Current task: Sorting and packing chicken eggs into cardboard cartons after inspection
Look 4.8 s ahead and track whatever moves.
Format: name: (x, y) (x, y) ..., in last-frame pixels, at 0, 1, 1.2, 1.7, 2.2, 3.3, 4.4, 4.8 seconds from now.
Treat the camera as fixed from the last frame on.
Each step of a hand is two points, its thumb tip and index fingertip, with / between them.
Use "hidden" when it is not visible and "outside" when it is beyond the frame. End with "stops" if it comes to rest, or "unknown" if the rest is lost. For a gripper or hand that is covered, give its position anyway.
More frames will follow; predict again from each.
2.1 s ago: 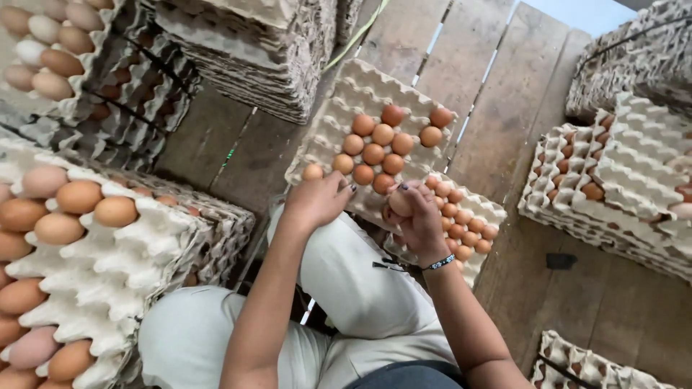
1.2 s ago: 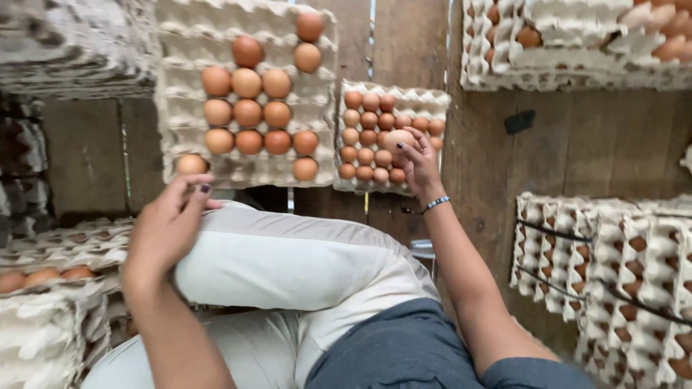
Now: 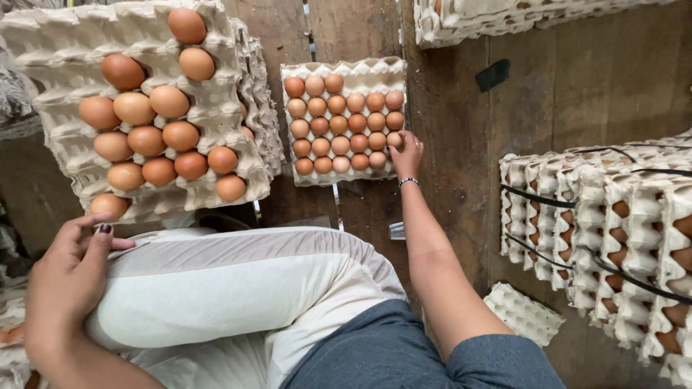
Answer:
small pale brown egg: (395, 140) (256, 379) hidden hidden hidden hidden hidden hidden
left hand: (103, 230)/(104, 218) outside outside outside outside outside outside outside
right hand: (391, 146)/(399, 130) (25, 351)/(14, 360) outside outside outside outside outside outside

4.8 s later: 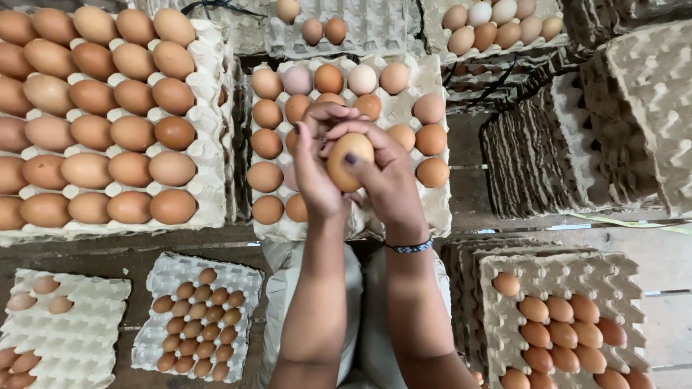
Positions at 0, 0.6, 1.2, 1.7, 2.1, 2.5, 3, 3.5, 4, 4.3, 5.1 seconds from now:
large golden-brown egg: (350, 162) (340, 162) (344, 165) (357, 144) (360, 145) (340, 155) (331, 150) (334, 141) (346, 136) (341, 136) (336, 140)
left hand: (297, 119)/(343, 114) (303, 119)/(344, 113) (312, 134)/(356, 114) (330, 123)/(366, 102) (338, 112)/(365, 95) (302, 106)/(338, 100) (279, 111)/(336, 117) (284, 110)/(326, 105) (326, 110)/(337, 86) (319, 113)/(332, 109) (317, 122)/(325, 119)
right hand: (354, 146)/(349, 126) (370, 121)/(343, 129) (342, 148)/(346, 137) (347, 137)/(358, 116) (393, 115)/(364, 122) (378, 117)/(350, 131) (366, 120)/(334, 124) (361, 124)/(332, 123) (359, 128)/(332, 120) (358, 131)/(334, 120) (351, 139)/(331, 118)

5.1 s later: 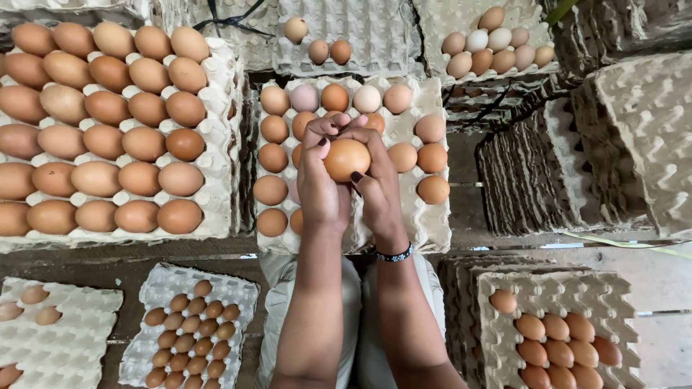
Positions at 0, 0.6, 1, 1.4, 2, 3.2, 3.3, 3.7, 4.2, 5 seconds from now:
left hand: (327, 141)/(335, 138) (327, 142)/(333, 139) (326, 142)/(332, 141) (327, 142)/(333, 140) (318, 136)/(318, 138) (321, 140)/(319, 139) (321, 140)/(319, 139) (326, 140)/(323, 140) (327, 143)/(324, 141) (339, 144)/(347, 133)
right hand: (359, 159)/(339, 137) (353, 163)/(337, 135) (350, 166)/(336, 132) (345, 170)/(334, 131) (342, 176)/(333, 130) (351, 179)/(332, 137) (355, 178)/(336, 138) (366, 166)/(344, 136) (377, 156)/(350, 140) (393, 141)/(356, 142)

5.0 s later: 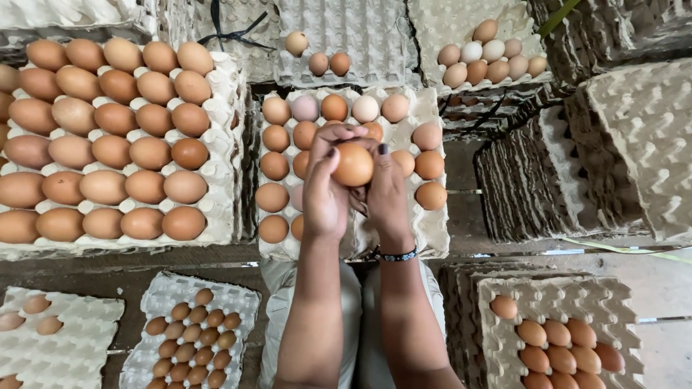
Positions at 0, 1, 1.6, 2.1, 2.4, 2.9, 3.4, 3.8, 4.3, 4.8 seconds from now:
large golden-brown egg: (351, 164) (355, 174) (395, 165) (347, 176) (334, 177) (333, 177) (337, 184) (362, 160) (402, 185) (357, 168)
left hand: (339, 151)/(346, 140) (314, 145)/(309, 133) (403, 154)/(408, 141) (312, 151)/(318, 139) (273, 160)/(305, 147) (275, 153)/(263, 133) (287, 141)/(301, 140) (360, 154)/(358, 131) (422, 191)/(410, 171) (345, 148)/(365, 149)
right hand: (391, 148)/(355, 149) (358, 160)/(350, 149) (399, 140)/(364, 149) (381, 138)/(338, 140) (335, 179)/(323, 142) (332, 192)/(326, 151) (315, 211)/(336, 129) (354, 158)/(362, 129) (478, 159)/(409, 120) (432, 167)/(378, 135)

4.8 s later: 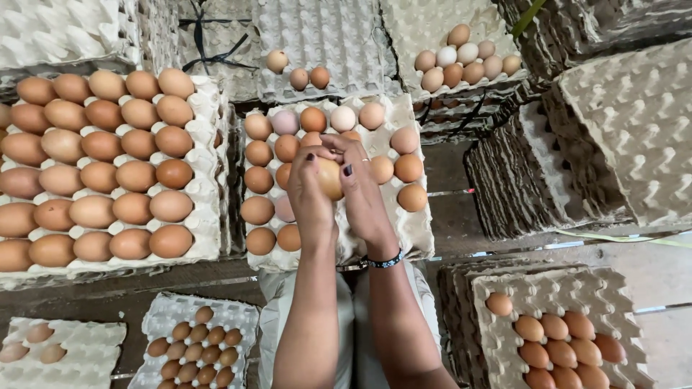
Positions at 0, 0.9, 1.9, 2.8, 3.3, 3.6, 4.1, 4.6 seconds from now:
large golden-brown egg: (328, 177) (337, 212) (404, 227) (327, 196) (331, 171) (331, 175) (332, 179) (320, 180)
left hand: (314, 159)/(334, 158) (304, 193)/(300, 175) (154, 246)/(150, 248) (225, 208)/(223, 201) (323, 199)/(303, 164) (318, 179)/(321, 162) (302, 174)/(335, 177) (303, 175)/(308, 161)
right hand: (397, 171)/(345, 144) (355, 198)/(340, 185) (423, 198)/(396, 203) (327, 190)/(321, 173) (343, 178)/(343, 151) (339, 184)/(346, 149) (324, 205)/(339, 153) (312, 200)/(347, 159)

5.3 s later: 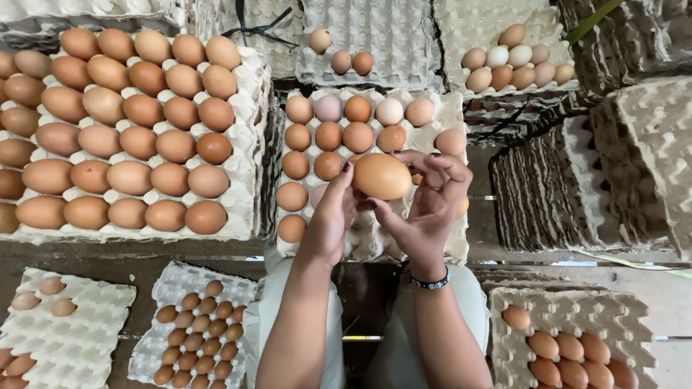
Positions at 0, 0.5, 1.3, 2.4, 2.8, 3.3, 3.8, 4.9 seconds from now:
large golden-brown egg: (382, 176) (388, 182) (376, 187) (385, 187) (383, 189) (372, 189) (398, 189) (389, 182)
left hand: (350, 164)/(381, 162) (360, 168)/(384, 174) (354, 168)/(406, 184) (354, 172)/(370, 165) (360, 174)/(379, 188) (350, 166)/(388, 172) (370, 170)/(388, 206) (399, 189)/(391, 163)
right hand: (365, 200)/(432, 163) (364, 201)/(446, 166) (365, 212)/(444, 171) (364, 208)/(429, 168) (361, 205)/(395, 167) (358, 209)/(393, 155) (376, 200)/(407, 163) (370, 186)/(404, 168)

